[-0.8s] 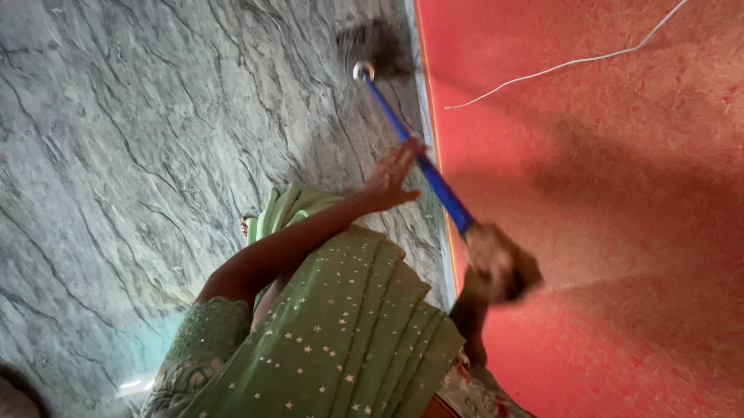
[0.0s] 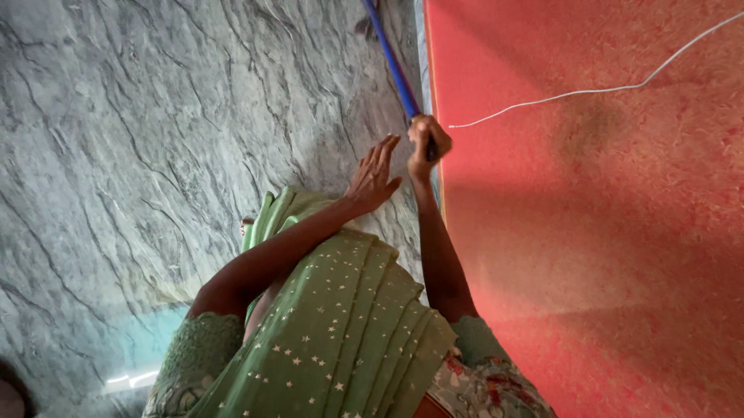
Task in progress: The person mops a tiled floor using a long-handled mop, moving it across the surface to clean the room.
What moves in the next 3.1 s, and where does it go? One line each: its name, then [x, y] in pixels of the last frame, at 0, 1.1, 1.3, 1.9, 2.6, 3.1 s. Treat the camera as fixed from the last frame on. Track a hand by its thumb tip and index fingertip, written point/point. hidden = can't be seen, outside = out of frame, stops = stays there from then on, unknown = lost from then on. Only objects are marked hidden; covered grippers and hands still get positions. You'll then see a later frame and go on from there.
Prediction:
blue-handled string mop: [384, 44] [364, 102] [324, 73] [143, 60] [129, 117] [235, 84]
left hand: [399, 180]/[396, 137] [391, 146]/[396, 136] [351, 108]/[354, 104] [202, 97]/[200, 89] [220, 145]/[179, 120] [294, 127]/[274, 94]
right hand: [424, 122]/[416, 131] [427, 216]/[417, 218] [347, 170]/[351, 174] [204, 153]/[208, 149] [202, 141]/[222, 159] [241, 201]/[270, 194]

